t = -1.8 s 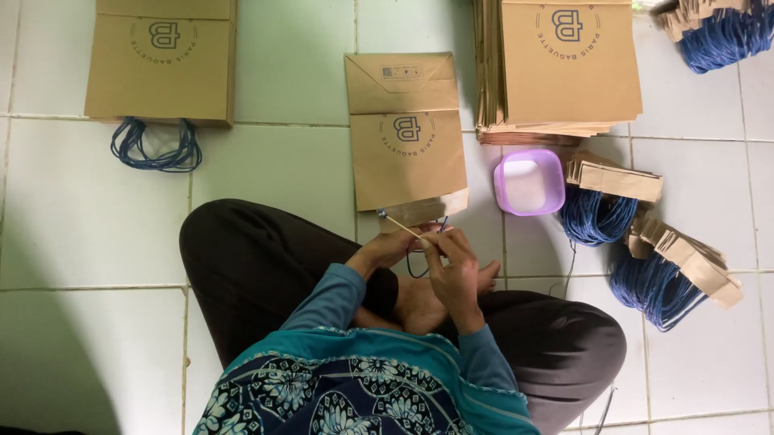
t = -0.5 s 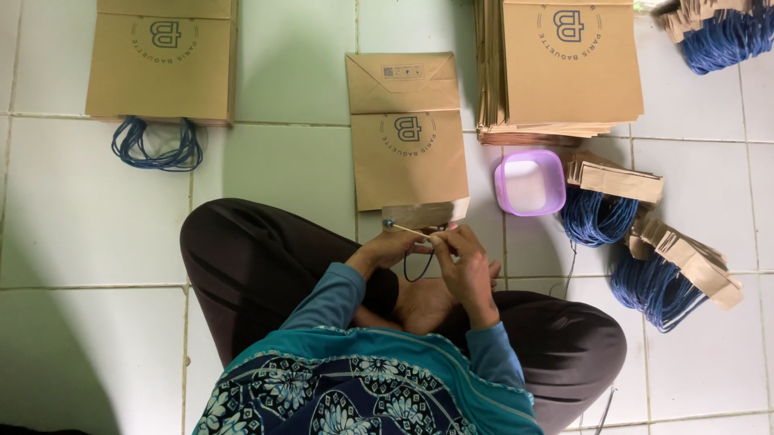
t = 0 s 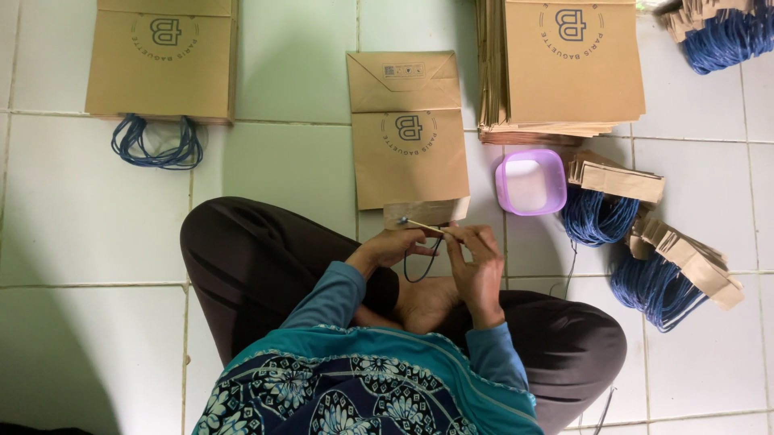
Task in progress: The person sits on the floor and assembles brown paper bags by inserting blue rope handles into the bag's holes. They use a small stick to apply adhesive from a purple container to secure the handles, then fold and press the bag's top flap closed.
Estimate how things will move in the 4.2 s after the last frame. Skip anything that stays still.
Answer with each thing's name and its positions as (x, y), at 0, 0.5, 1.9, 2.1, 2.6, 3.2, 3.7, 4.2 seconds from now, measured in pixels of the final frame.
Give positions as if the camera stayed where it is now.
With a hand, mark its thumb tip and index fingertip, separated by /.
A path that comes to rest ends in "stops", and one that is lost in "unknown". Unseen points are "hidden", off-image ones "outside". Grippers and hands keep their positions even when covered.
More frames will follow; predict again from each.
blue rope handle with paper strip: (423, 231) (422, 231) (419, 228) (420, 225) (410, 218) (492, 213) (449, 235) (420, 221)
small glue stick with blue tip: (426, 226) (430, 230) (470, 213) (535, 200) (529, 208) stops
left hand: (433, 241)/(446, 223) (434, 240)/(446, 217) (424, 239)/(441, 203) (422, 237)/(443, 202) (421, 225)/(436, 199) (404, 230)/(404, 241) (411, 190)/(410, 188) (414, 189)/(412, 185)
right hand: (448, 233)/(446, 230) (452, 237)/(450, 236) (488, 229)/(490, 231) (544, 220)/(546, 227) (404, 250)/(411, 242) (515, 221)/(515, 225) (472, 235)/(474, 236) (441, 219)/(442, 220)

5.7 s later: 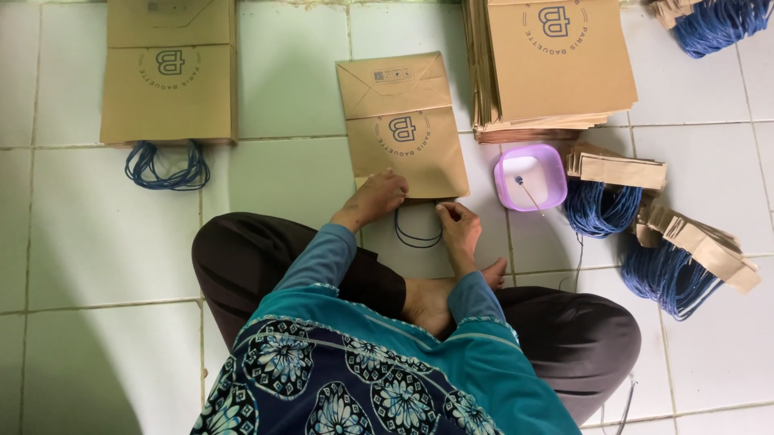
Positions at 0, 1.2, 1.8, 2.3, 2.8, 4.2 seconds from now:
blue rope handle with paper strip: (418, 220) (414, 186) (408, 163) (404, 163) (410, 219) (413, 222)
left hand: (402, 199)/(405, 193) (391, 188)/(395, 183) (376, 180)/(383, 172) (373, 179)/(379, 176) (382, 200)/(397, 193) (390, 197)/(385, 201)
right hand: (438, 207)/(440, 205) (439, 187)/(433, 180) (429, 179)/(431, 176) (425, 177)/(430, 179) (432, 190)/(420, 186) (435, 193)/(434, 190)

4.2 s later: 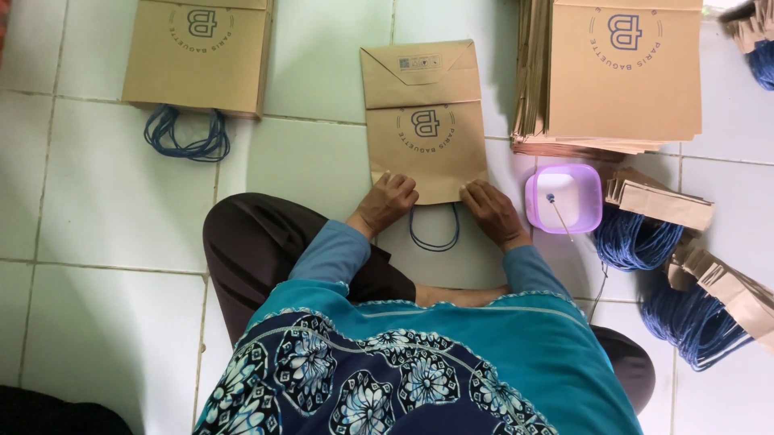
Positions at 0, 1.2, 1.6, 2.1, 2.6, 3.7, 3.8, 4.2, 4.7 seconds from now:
blue rope handle with paper strip: (434, 224) (438, 163) stops
left hand: (413, 193)/(408, 197) (399, 171)/(407, 165) (400, 169)/(408, 166) (399, 169)/(408, 167) (398, 170)/(402, 168) (417, 173)/(411, 170) (412, 180)/(411, 174) (408, 176)/(411, 169) (406, 173)/(414, 167)
right hand: (463, 197)/(462, 193) (460, 189)/(460, 183) (460, 184)/(459, 180) (459, 183)/(459, 180) (461, 180)/(461, 180) (448, 182)/(451, 178) (447, 181)/(451, 179) (459, 186)/(460, 181) (458, 184)/(467, 185)

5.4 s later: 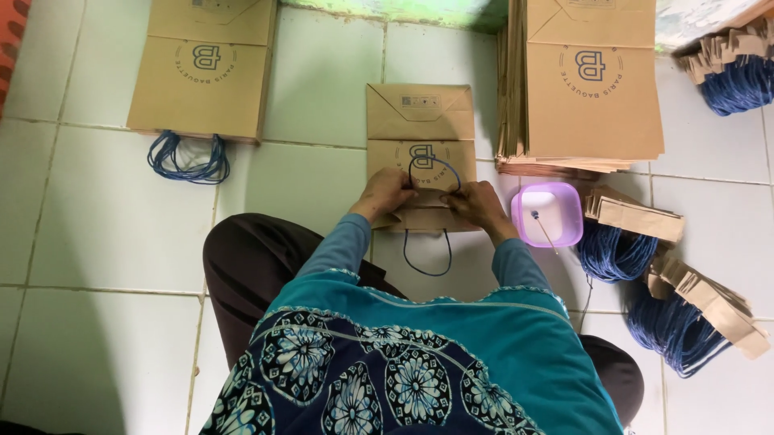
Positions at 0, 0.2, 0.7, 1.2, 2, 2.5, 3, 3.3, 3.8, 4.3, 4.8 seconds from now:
blue rope handle with paper strip: (432, 185) (431, 187) (435, 235) (436, 236) (423, 254) stops
left hand: (413, 192)/(413, 188) (415, 193)/(412, 190) (396, 217)/(415, 193) (412, 216)/(422, 199) (419, 222)/(427, 196) (420, 223)/(426, 195) (425, 218)/(428, 191) (424, 219)/(427, 191) (432, 145)/(437, 121) (432, 139)/(434, 112) (432, 143)/(434, 113)
right hand: (444, 201)/(443, 196) (444, 200)/(444, 197) (465, 209)/(444, 192) (460, 217)/(447, 189) (416, 236)/(428, 202) (418, 234)/(427, 202) (420, 225)/(427, 201) (418, 223)/(428, 201) (434, 137)/(436, 127) (446, 116)/(463, 97) (450, 109)/(465, 97)

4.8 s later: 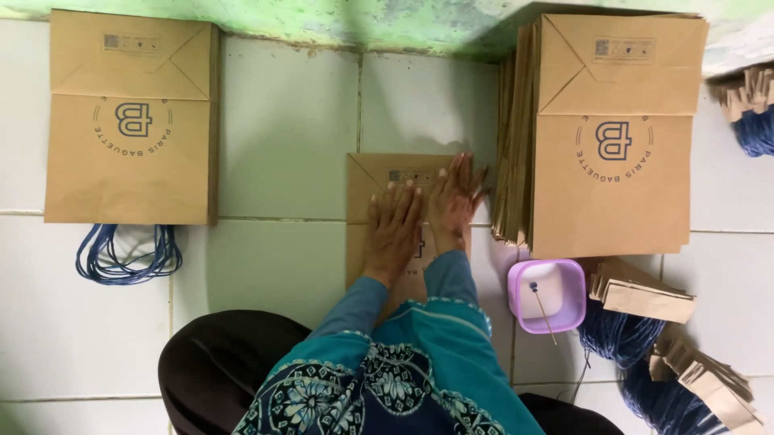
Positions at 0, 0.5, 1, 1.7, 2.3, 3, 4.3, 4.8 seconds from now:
brown paper bag with logo: (409, 238) (409, 238) (409, 238) (409, 238) (409, 238) (411, 260) (403, 333) (195, 214)
blue rope handle with paper strip: (410, 369) (410, 369) (410, 369) (410, 369) (410, 369) (406, 388) outside outside
left hand: (420, 222)/(422, 190) (418, 220)/(422, 189) (396, 199)/(377, 172) (412, 228)/(405, 199) (414, 231)/(406, 201) (383, 301)/(368, 277) (350, 396)/(345, 346) (149, 294)/(125, 262)
right hand: (442, 171)/(461, 152) (431, 192)/(443, 169) (419, 211)/(428, 190) (421, 207)/(433, 185) (417, 243)/(426, 217) (450, 270)/(465, 243) (461, 400)/(467, 367) (286, 331)/(300, 280)

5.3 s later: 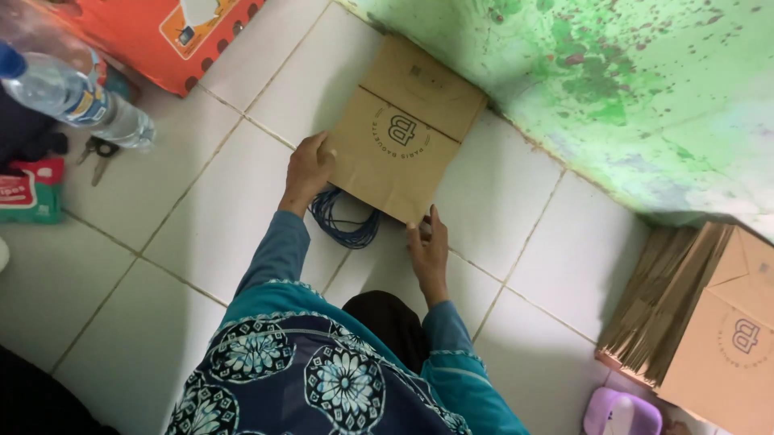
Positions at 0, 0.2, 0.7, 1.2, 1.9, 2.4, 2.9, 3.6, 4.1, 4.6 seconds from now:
brown paper bag with logo: (735, 336) (735, 336) (735, 336) (735, 336) (735, 336) (735, 336) (735, 336) (769, 371) (604, 347) (522, 312)
left hand: (333, 151)/(326, 131) (336, 152)/(330, 128) (339, 151)/(331, 124) (356, 159)/(339, 124) (517, 410)/(523, 391) (635, 426)/(633, 402) (701, 403)/(697, 367) (719, 424)/(762, 417) (531, 404)/(544, 374) (480, 393)/(486, 361)
right hand: (412, 223)/(435, 209) (402, 220)/(432, 203) (397, 213)/(429, 198) (420, 253)/(435, 235) (519, 422)/(502, 405) outside outside outside outside (533, 414)/(555, 405)

